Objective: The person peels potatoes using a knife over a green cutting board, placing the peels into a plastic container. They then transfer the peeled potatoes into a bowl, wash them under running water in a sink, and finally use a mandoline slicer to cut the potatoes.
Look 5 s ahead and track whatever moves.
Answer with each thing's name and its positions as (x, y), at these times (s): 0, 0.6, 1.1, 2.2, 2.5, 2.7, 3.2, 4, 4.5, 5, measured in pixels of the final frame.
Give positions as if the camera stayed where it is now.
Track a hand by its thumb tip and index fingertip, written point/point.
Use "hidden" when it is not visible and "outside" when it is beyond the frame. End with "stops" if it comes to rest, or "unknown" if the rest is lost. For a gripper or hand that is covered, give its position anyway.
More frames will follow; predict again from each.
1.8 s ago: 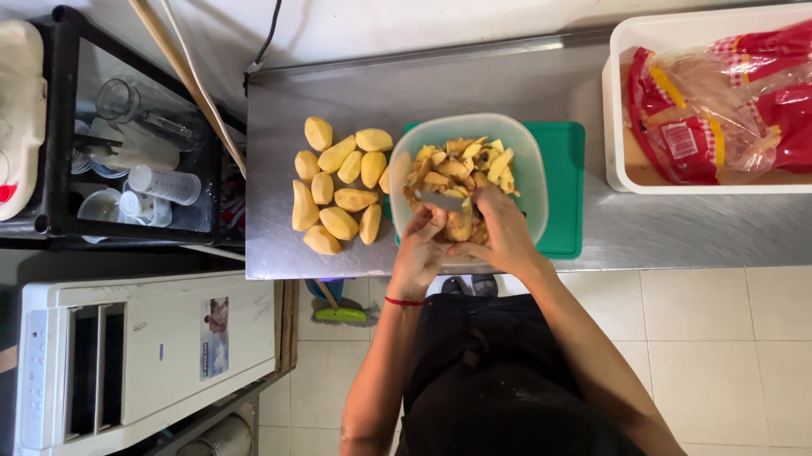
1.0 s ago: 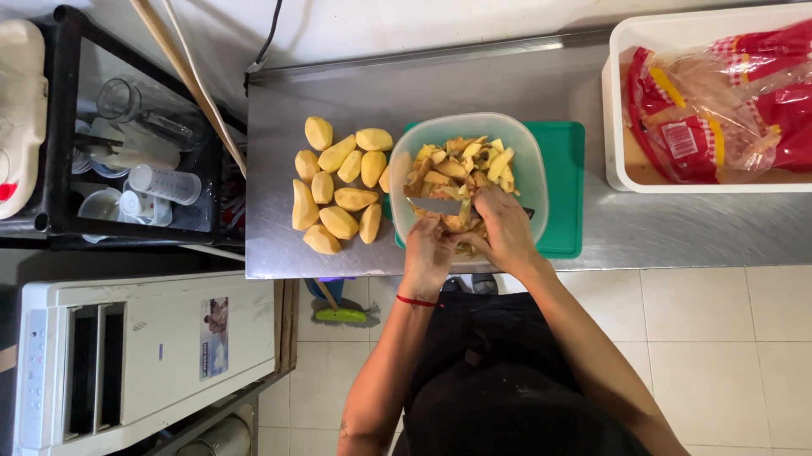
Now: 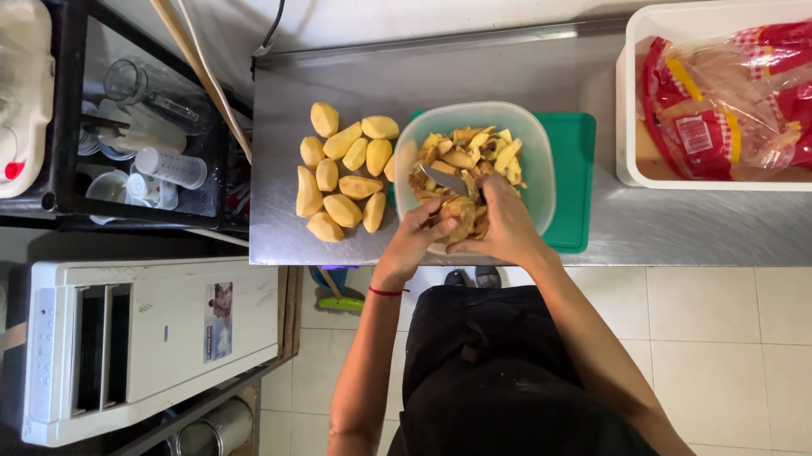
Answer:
kitchen knife with black handle: (457, 185) (458, 206) (460, 183) (460, 176) (460, 175) (456, 175) (448, 200) (459, 179) (449, 188) (453, 183)
potato: (457, 217) (449, 219) (456, 205) (454, 206) (457, 208) (455, 206) (453, 212) (433, 204) (447, 214) (449, 211)
left hand: (462, 219)/(460, 193) (441, 199)/(439, 191) (452, 196)/(442, 178) (458, 200)/(456, 192) (447, 196)/(453, 180) (450, 185)/(448, 166) (439, 201)/(441, 176) (409, 182)/(429, 163) (429, 179)/(427, 171) (438, 179)/(443, 165)
right hand: (447, 251)/(471, 188) (455, 216)/(480, 207) (450, 223)/(476, 198) (446, 243)/(478, 185) (445, 246)/(477, 189) (450, 233)/(474, 199) (467, 206)/(482, 211) (453, 227)/(472, 205) (444, 234)/(461, 195) (439, 241)/(466, 198)

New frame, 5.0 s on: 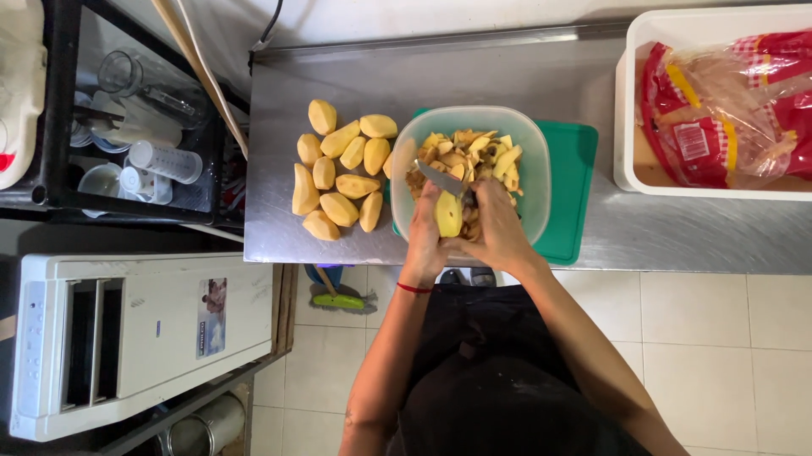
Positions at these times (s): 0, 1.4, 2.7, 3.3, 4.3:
kitchen knife with black handle: (453, 185) (463, 181) (467, 173) (454, 187) (469, 182)
left hand: (438, 181)/(443, 166) (429, 189)/(441, 190) (437, 188)/(448, 172) (455, 201)/(447, 180) (449, 195)/(467, 187)
right hand: (437, 243)/(465, 201) (460, 203)/(481, 201) (456, 211)/(471, 162) (439, 256)/(465, 194) (442, 257)/(481, 190)

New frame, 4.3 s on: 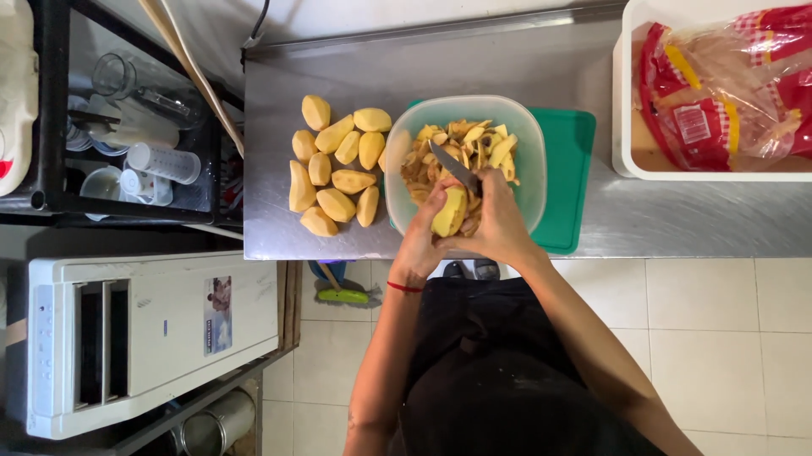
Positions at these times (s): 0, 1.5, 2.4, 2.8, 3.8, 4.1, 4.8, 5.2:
kitchen knife with black handle: (462, 174) (453, 184) (444, 212) (478, 167) (557, 142) (546, 137) (535, 129) (556, 148)
potato: (448, 210) (449, 219) (435, 200) (422, 177) (339, 146) (335, 163) stops
left hand: (442, 187)/(460, 179) (449, 195)/(453, 192) (415, 190)/(436, 174) (436, 179)/(424, 154) (347, 159)/(352, 149) (458, 191)/(427, 153) (459, 171)/(454, 124) (451, 168)/(467, 133)
right hand: (437, 250)/(474, 181) (441, 254)/(466, 189) (444, 219)/(467, 210) (474, 190)/(478, 170) (546, 174)/(561, 148) (555, 128)/(557, 145) (529, 169)/(542, 145) (551, 163)/(563, 149)

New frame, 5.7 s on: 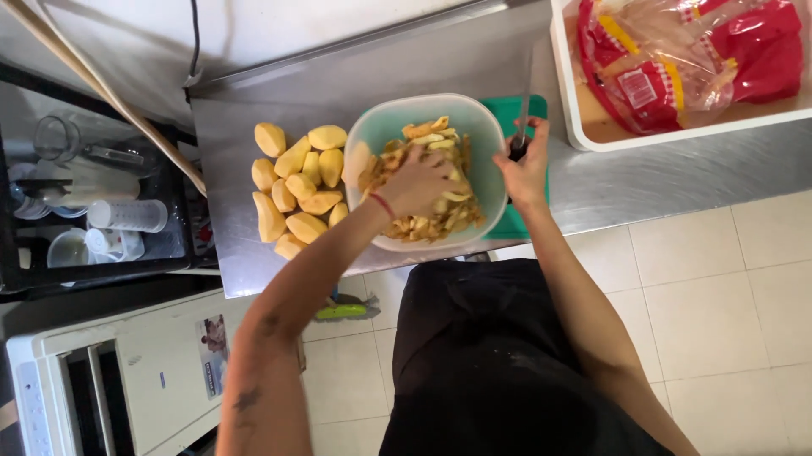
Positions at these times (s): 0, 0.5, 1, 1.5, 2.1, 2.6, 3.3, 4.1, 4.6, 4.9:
kitchen knife with black handle: (523, 124) (516, 125) (514, 126) (523, 150) (399, 165) (401, 187) (406, 177) (424, 172) (429, 167) (435, 159)
potato: hidden hidden hidden (416, 171) (405, 196) (405, 203) (411, 207) (425, 187) (421, 186) (432, 205)
left hand: (433, 213)/(457, 189) (431, 239)/(432, 242) (456, 193)/(464, 183) (451, 217)/(438, 180) (391, 189)/(397, 176) (391, 185)/(396, 168) (405, 180)/(405, 167) (399, 171)/(407, 156) (406, 185)/(411, 175) (428, 203)/(425, 182)
right hand: (500, 157)/(519, 120) (499, 160)/(510, 127) (499, 162)/(508, 130) (496, 151)/(518, 138) (409, 205)/(417, 164) (409, 202)/(421, 194) (411, 240)/(426, 178) (441, 192)/(449, 175) (438, 188)/(445, 169) (444, 182)/(439, 160)

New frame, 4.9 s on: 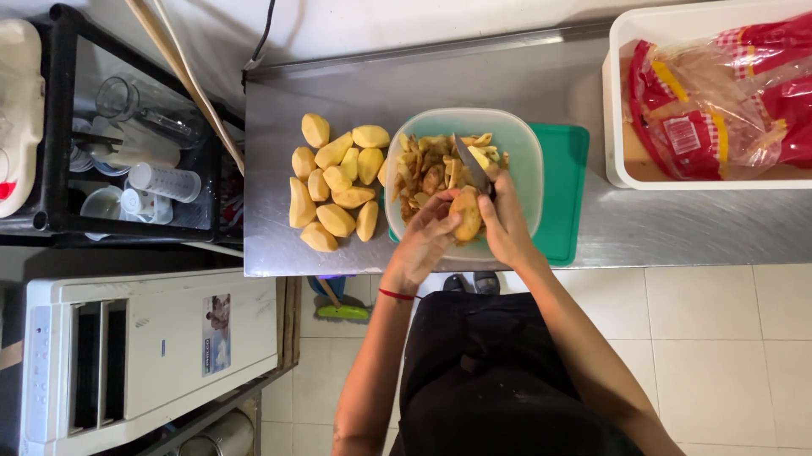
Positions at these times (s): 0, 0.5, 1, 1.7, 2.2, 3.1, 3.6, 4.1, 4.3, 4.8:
kitchen knife with black handle: (476, 171) (446, 185) (446, 185) (440, 202) (444, 193) (434, 186) (434, 193) (435, 189) (433, 191) (450, 199)
potato: (464, 215) (446, 219) (449, 220) (449, 217) (440, 221) (435, 222) (438, 220) (438, 218) (440, 218) (445, 211)
left hand: (462, 213)/(460, 192) (447, 223)/(440, 188) (449, 217)/(446, 189) (436, 201)/(442, 191) (429, 217)/(430, 206) (428, 210)/(441, 200) (434, 210)/(435, 190) (432, 208)/(431, 185) (430, 206)/(431, 186) (434, 193)/(436, 171)
right hand: (482, 193)/(479, 173) (439, 257)/(460, 195) (437, 259)/(463, 196) (446, 235)/(465, 209) (445, 228)/(459, 204) (430, 250)/(456, 199) (435, 245)/(454, 202) (434, 249)/(452, 196) (436, 242)/(453, 197) (457, 214)/(470, 208)

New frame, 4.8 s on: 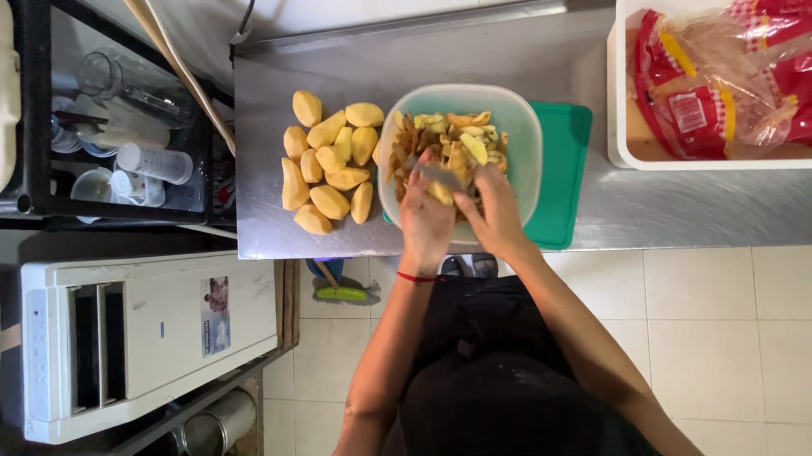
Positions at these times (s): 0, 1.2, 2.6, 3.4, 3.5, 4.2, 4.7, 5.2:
kitchen knife with black handle: (445, 179) (425, 173) (449, 152) (434, 166) (430, 167) (431, 168) (427, 204) (440, 155)
left hand: (428, 172)/(431, 150) (424, 178)/(427, 157) (442, 196)/(448, 176) (431, 188)/(432, 163) (428, 188)/(427, 167) (431, 183)/(436, 167) (417, 170)/(435, 169) (433, 176)/(449, 175)
right hand: (452, 195)/(466, 188) (431, 234)/(450, 188) (457, 185)/(467, 182) (432, 229)/(453, 178) (431, 231)/(451, 179) (432, 228)/(452, 179) (438, 221)/(456, 204) (427, 238)/(458, 174)

